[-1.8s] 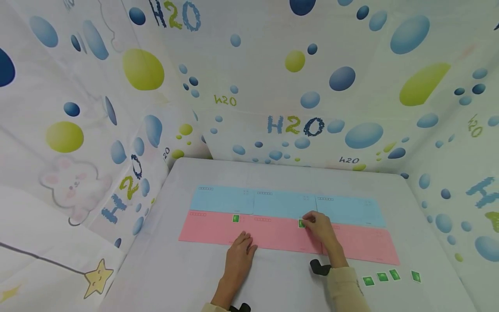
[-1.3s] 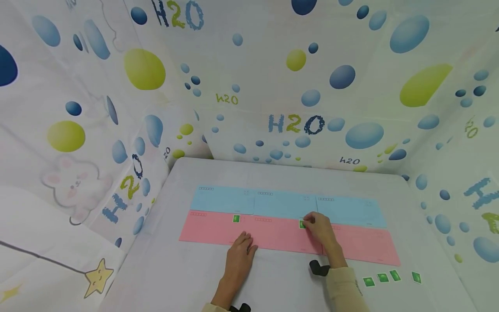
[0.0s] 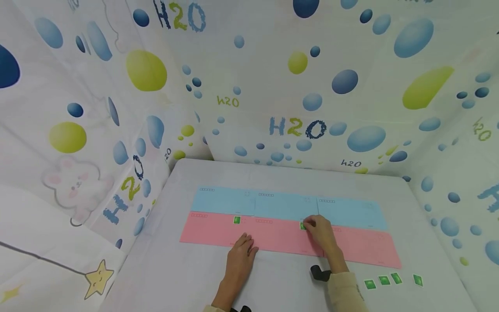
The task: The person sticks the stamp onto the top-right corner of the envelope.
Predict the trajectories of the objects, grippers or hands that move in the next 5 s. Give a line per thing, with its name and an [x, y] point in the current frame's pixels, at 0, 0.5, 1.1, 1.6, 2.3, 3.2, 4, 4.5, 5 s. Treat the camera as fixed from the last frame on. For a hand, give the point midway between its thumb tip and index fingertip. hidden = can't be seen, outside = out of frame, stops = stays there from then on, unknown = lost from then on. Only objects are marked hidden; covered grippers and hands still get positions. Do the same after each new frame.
left hand: [249, 244] [250, 244] [249, 244] [249, 244] [248, 242] [248, 237] [279, 241] [300, 247] [315, 253]
right hand: [298, 224] [302, 220] [306, 223] [308, 224] [316, 229] [322, 237] [336, 252] [346, 262] [349, 270]

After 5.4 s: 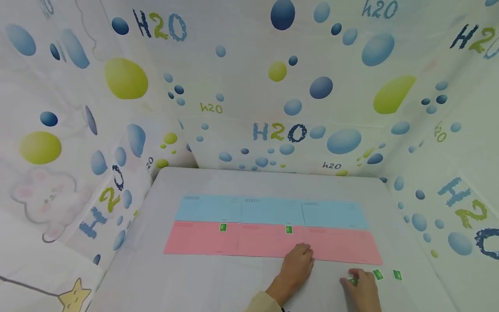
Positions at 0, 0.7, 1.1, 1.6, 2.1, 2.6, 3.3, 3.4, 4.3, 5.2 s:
green postage stamp: [353, 281] [353, 281] [353, 281] [354, 280] [355, 280] [356, 280] [357, 279] [356, 276] [347, 258] [356, 251]
right hand: [341, 276] [341, 278] [347, 275] [349, 279] [346, 280] [347, 281] [346, 279] [346, 276] [344, 257] [351, 247]

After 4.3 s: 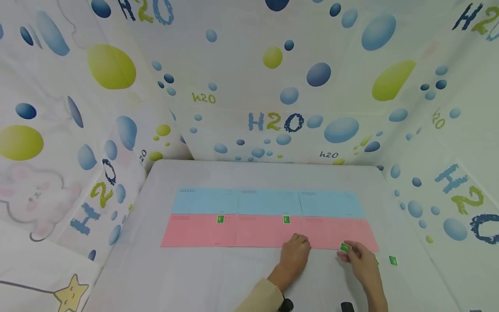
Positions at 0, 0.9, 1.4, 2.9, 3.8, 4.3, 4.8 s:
green postage stamp: [345, 248] [354, 240] [361, 231] [354, 222] stops
right hand: [341, 246] [348, 237] [359, 230] [352, 223] stops

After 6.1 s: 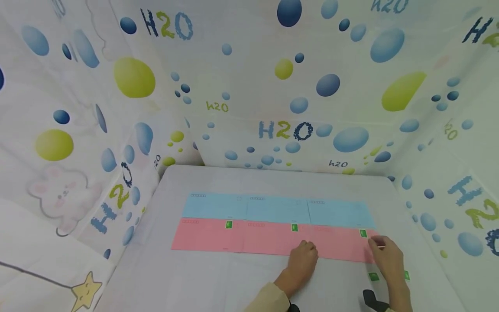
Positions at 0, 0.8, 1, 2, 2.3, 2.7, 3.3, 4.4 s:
green postage stamp: [373, 276] [373, 276] [373, 276] [372, 277] [371, 276] [372, 276] [370, 272] [371, 260]
left hand: [309, 254] [309, 250] [308, 242] [305, 230] stops
right hand: [366, 239] [365, 254] [367, 261] [364, 278] [365, 278] [364, 277] [368, 270] [370, 257]

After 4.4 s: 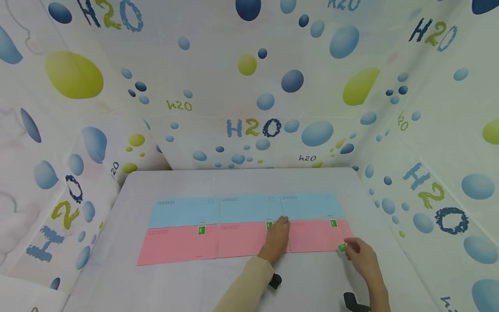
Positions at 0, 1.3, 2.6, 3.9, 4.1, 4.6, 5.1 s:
green postage stamp: [342, 248] [343, 225] [328, 197] [321, 195] stops
right hand: [342, 244] [338, 220] [325, 198] stops

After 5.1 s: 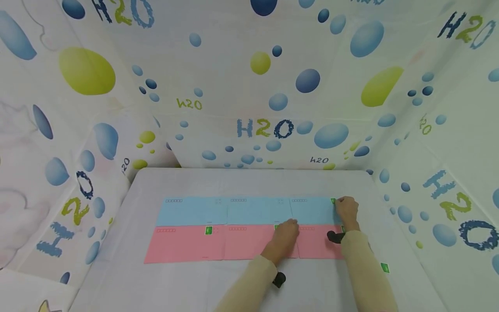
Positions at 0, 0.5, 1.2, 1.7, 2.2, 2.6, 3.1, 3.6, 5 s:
green postage stamp: [368, 270] [368, 270] [368, 270] [368, 270] [368, 270] [368, 269] [367, 258] [362, 251] [325, 223]
left hand: [291, 230] [295, 229] [268, 226] [243, 221] [235, 224] [234, 225] [236, 222] stops
right hand: [334, 203] [335, 199] [348, 215] [366, 235] [364, 261] [361, 268] [361, 260] [358, 249] [317, 222]

